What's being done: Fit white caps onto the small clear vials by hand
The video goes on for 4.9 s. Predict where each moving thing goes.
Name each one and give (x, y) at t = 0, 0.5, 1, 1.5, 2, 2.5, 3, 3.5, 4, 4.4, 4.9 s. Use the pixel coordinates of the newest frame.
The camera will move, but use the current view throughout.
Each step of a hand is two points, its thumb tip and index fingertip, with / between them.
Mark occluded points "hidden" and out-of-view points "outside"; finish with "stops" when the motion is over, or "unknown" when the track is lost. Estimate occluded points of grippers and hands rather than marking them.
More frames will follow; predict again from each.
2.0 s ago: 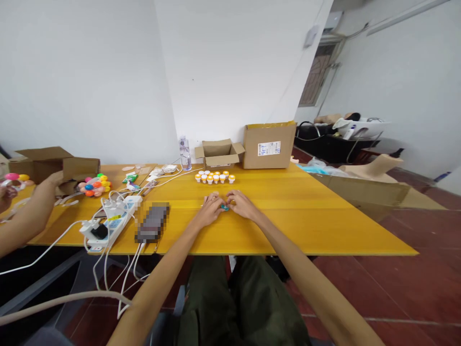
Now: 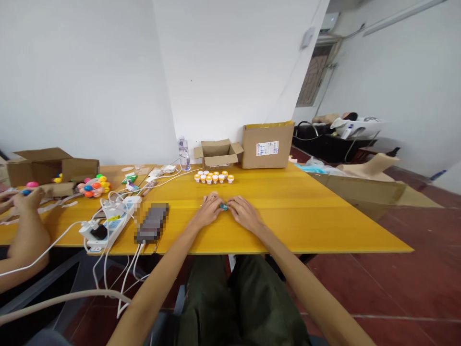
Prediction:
left hand: (223, 209)/(226, 207) (219, 210)/(223, 206) (213, 211)/(216, 210) (213, 210)/(216, 212) (216, 210)/(217, 212) (216, 210)/(218, 214) (216, 210)/(219, 213) (217, 210)/(220, 214) (218, 206)/(221, 208) stops
right hand: (230, 206)/(225, 209) (229, 207)/(224, 209) (227, 210)/(220, 207) (222, 211)/(220, 208) stops

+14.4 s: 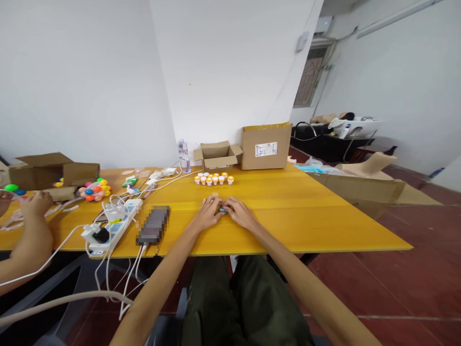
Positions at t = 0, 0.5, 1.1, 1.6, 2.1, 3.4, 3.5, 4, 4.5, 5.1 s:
left hand: (223, 212)/(225, 206) (222, 212)/(224, 205) (222, 212)/(224, 205) (219, 211)/(222, 205) (212, 205)/(214, 201) (215, 199)/(214, 202) (216, 201)/(215, 203) (216, 198)/(215, 202) (217, 199)/(215, 202) (220, 201)/(219, 206)
right hand: (224, 207)/(223, 211) (232, 202)/(228, 205) (235, 203)/(232, 204) (233, 204)/(230, 204) (222, 212)/(222, 209) (222, 212)/(222, 208) (222, 212)/(222, 208) (222, 213)/(222, 208) (221, 213)/(222, 208) (223, 212)/(219, 204)

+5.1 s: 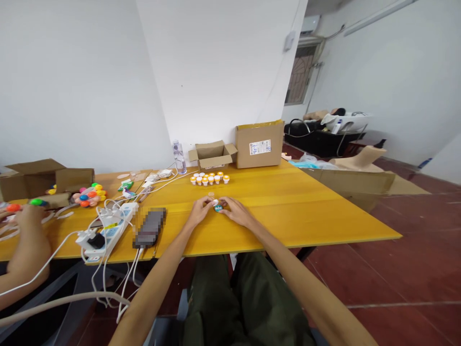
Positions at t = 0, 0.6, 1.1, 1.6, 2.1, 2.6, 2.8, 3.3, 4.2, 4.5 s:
left hand: (216, 201)/(215, 206) (218, 202)/(217, 206) (218, 203)/(216, 206) (218, 204)/(218, 208) (220, 206)/(219, 208) (219, 208)/(217, 209) (220, 209)/(217, 208) stops

